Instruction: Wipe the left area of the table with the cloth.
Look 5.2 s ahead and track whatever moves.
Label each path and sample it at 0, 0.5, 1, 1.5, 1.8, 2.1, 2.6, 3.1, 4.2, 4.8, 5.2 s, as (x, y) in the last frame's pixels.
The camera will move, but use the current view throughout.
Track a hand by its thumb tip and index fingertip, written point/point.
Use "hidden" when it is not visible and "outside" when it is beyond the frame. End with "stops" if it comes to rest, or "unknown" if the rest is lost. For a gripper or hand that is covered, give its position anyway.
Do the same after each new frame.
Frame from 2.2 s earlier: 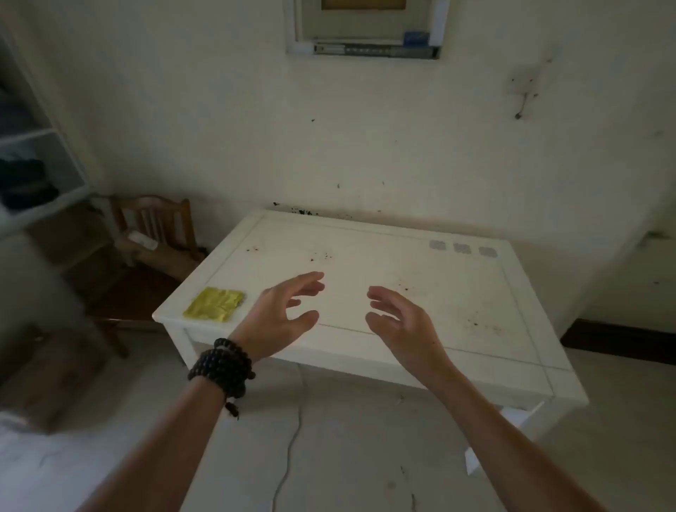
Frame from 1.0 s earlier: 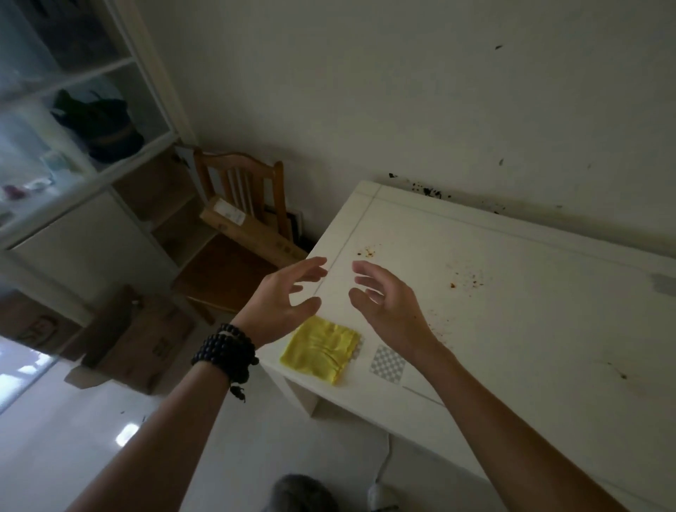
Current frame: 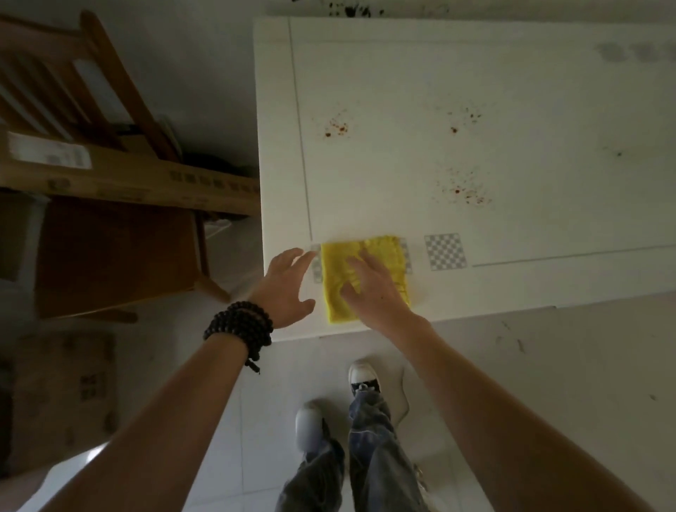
yellow cloth: (364, 278) (364, 259) (356, 169) (343, 147) (326, 115) (335, 119) (369, 165) (380, 110) (375, 106) (392, 210) (411, 249)
left hand: (317, 298)/(311, 247) (320, 263)/(311, 214) (315, 174)/(289, 122) (317, 172)/(290, 118) (314, 169)/(284, 113) (319, 170)/(287, 114) (317, 171)/(301, 114) (343, 142)/(333, 84) (344, 134)/(333, 82) (344, 231)/(350, 166) (380, 227)/(392, 175)
right hand: (344, 284)/(349, 254) (333, 259)/(344, 230) (327, 164)/(334, 143) (315, 146)/(321, 119) (299, 116)/(303, 97) (305, 115)/(309, 97) (339, 160)/(349, 135) (353, 102)/(361, 84) (352, 101)/(357, 84) (364, 199)/(383, 176) (385, 230)/(406, 211)

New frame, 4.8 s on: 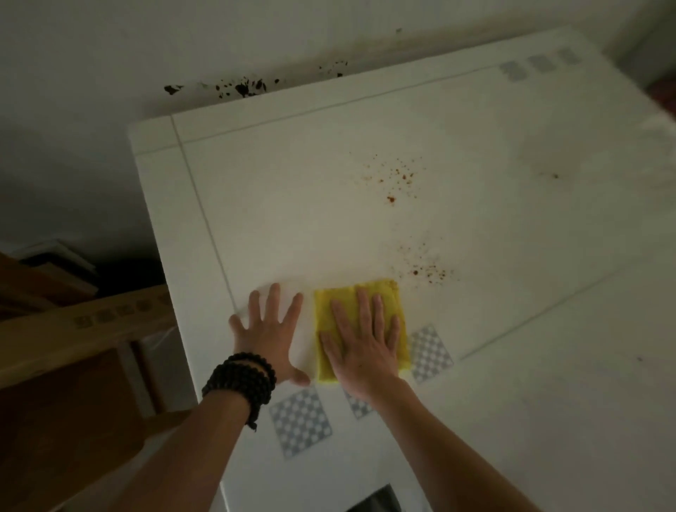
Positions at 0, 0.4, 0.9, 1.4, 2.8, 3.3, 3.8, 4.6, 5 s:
yellow cloth: (361, 331) (398, 378) (419, 274) (412, 254) (481, 272) (496, 286) (514, 288) (407, 212) (398, 211)
left hand: (311, 379)/(296, 292) (353, 359)/(349, 287) (370, 322)/(360, 245) (370, 314)/(360, 241) (436, 312)/(410, 239) (430, 311)/(408, 251) (469, 334)/(446, 266) (382, 254)/(336, 197) (366, 241)/(324, 185)
right hand: (324, 334)/(339, 296) (360, 371)/(378, 334) (385, 268)/(397, 241) (378, 253)/(389, 226) (452, 282)/(453, 249) (468, 296)/(465, 263) (476, 293)/(490, 260) (376, 222)/(370, 197) (369, 224)/(361, 201)

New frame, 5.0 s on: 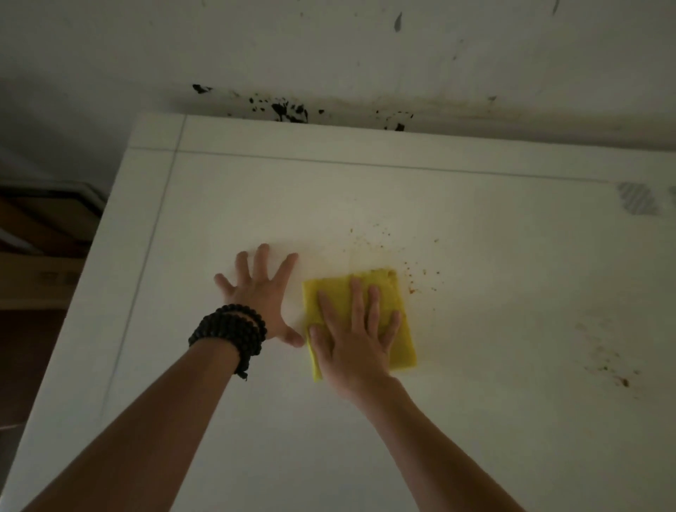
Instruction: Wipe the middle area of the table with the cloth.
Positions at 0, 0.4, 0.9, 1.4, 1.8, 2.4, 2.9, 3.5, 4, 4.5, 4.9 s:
yellow cloth: (359, 323) (345, 289) (353, 302) (426, 312) (422, 288) (397, 273) (366, 235) (403, 266) (442, 230) (476, 227) (491, 233)
left hand: (303, 342)/(289, 252) (301, 340)/(282, 249) (293, 332)/(279, 271) (363, 328)/(354, 254) (354, 324)/(342, 250) (337, 276)/(313, 211) (327, 278)/(304, 207) (326, 274)/(313, 208) (386, 292)/(388, 210) (434, 262)/(433, 187) (431, 261)/(432, 186)
right hand: (313, 326)/(323, 289) (303, 289)/(316, 254) (309, 303)/(321, 269) (385, 304)/(396, 272) (381, 290)/(389, 257) (356, 274)/(361, 244) (328, 239)/(332, 210) (365, 264)/(376, 235) (407, 220)/(419, 195) (442, 221)/(450, 195) (457, 230)/(466, 203)

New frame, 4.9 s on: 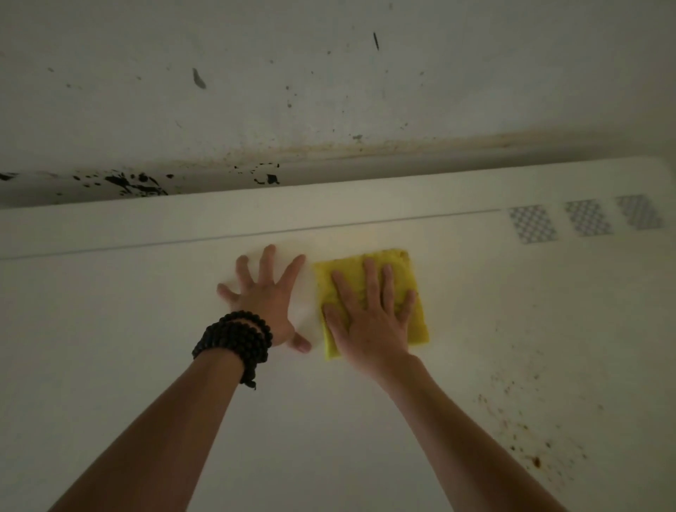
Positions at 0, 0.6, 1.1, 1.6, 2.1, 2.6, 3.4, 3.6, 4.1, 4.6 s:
yellow cloth: (371, 303) (373, 367) outside outside outside (501, 424) (495, 391) (490, 333) (511, 488) outside
left hand: (307, 346)/(298, 254) (318, 433)/(310, 347) outside/(335, 505) outside/(327, 508) outside/(409, 503) (431, 486)/(431, 368) (424, 430)/(415, 325) (425, 421)/(418, 320) (441, 487)/(434, 413) outside/(485, 479)
right hand: (329, 306)/(340, 269) (329, 372)/(341, 328) outside outside outside (456, 417)/(468, 373) (451, 390)/(457, 344) (452, 331)/(457, 294) (463, 494)/(470, 434) outside/(548, 505)

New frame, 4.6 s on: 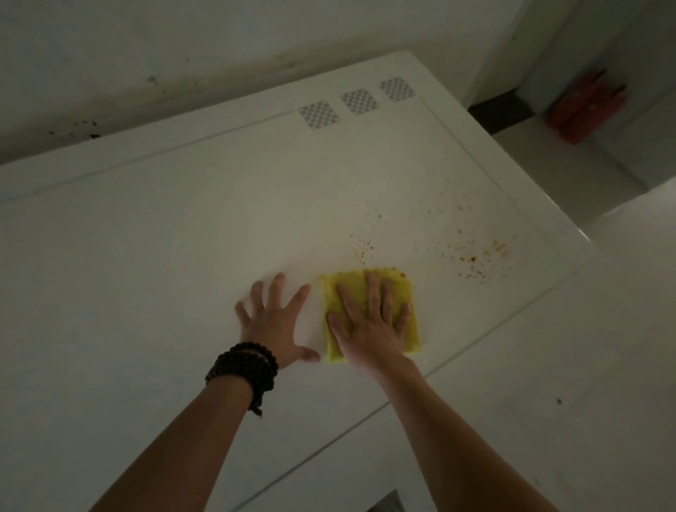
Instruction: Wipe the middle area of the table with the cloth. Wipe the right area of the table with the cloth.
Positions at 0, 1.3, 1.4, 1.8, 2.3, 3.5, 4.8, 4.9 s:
yellow cloth: (370, 314) (349, 193) (343, 179) (350, 186) (349, 174) (453, 327) (406, 182) (412, 193)
left hand: (319, 355)/(303, 282) (321, 236)/(291, 177) (323, 234)/(292, 175) (321, 236)/(287, 177) (317, 235)/(284, 177) (397, 343)/(383, 273) (389, 258)/(366, 188) (388, 257)/(362, 192)
right hand: (331, 312)/(343, 278) (320, 203)/(316, 181) (315, 187)/(312, 164) (322, 195)/(319, 173) (322, 182)/(322, 160) (416, 328)/(420, 294) (378, 188)/(379, 166) (384, 201)/(384, 178)

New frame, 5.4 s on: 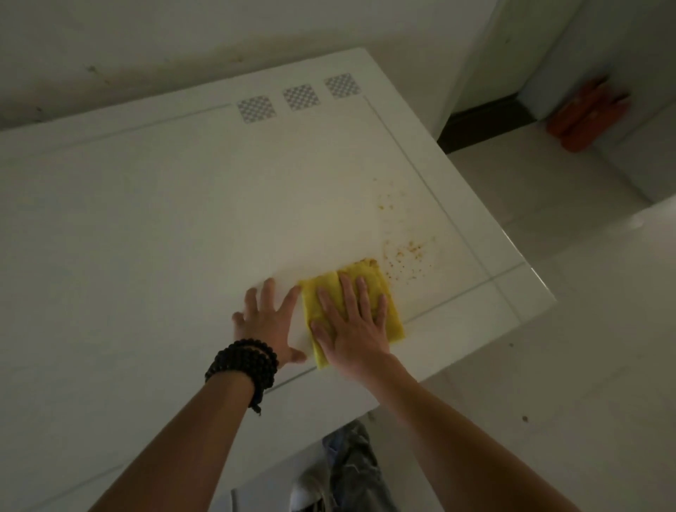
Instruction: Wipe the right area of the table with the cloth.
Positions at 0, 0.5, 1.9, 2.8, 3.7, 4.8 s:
yellow cloth: (352, 312) (394, 337) (393, 188) (449, 323) (463, 226) (382, 224)
left hand: (306, 355)/(296, 284) (336, 374)/(326, 296) (352, 249)/(338, 189) (409, 377)/(387, 292) (441, 266)/(410, 210) (357, 286)/(312, 241)
right hand: (313, 320)/(322, 284) (354, 338)/(367, 301) (364, 194)/(365, 172) (414, 329)/(420, 294) (433, 234)/(430, 207) (355, 241)/(348, 213)

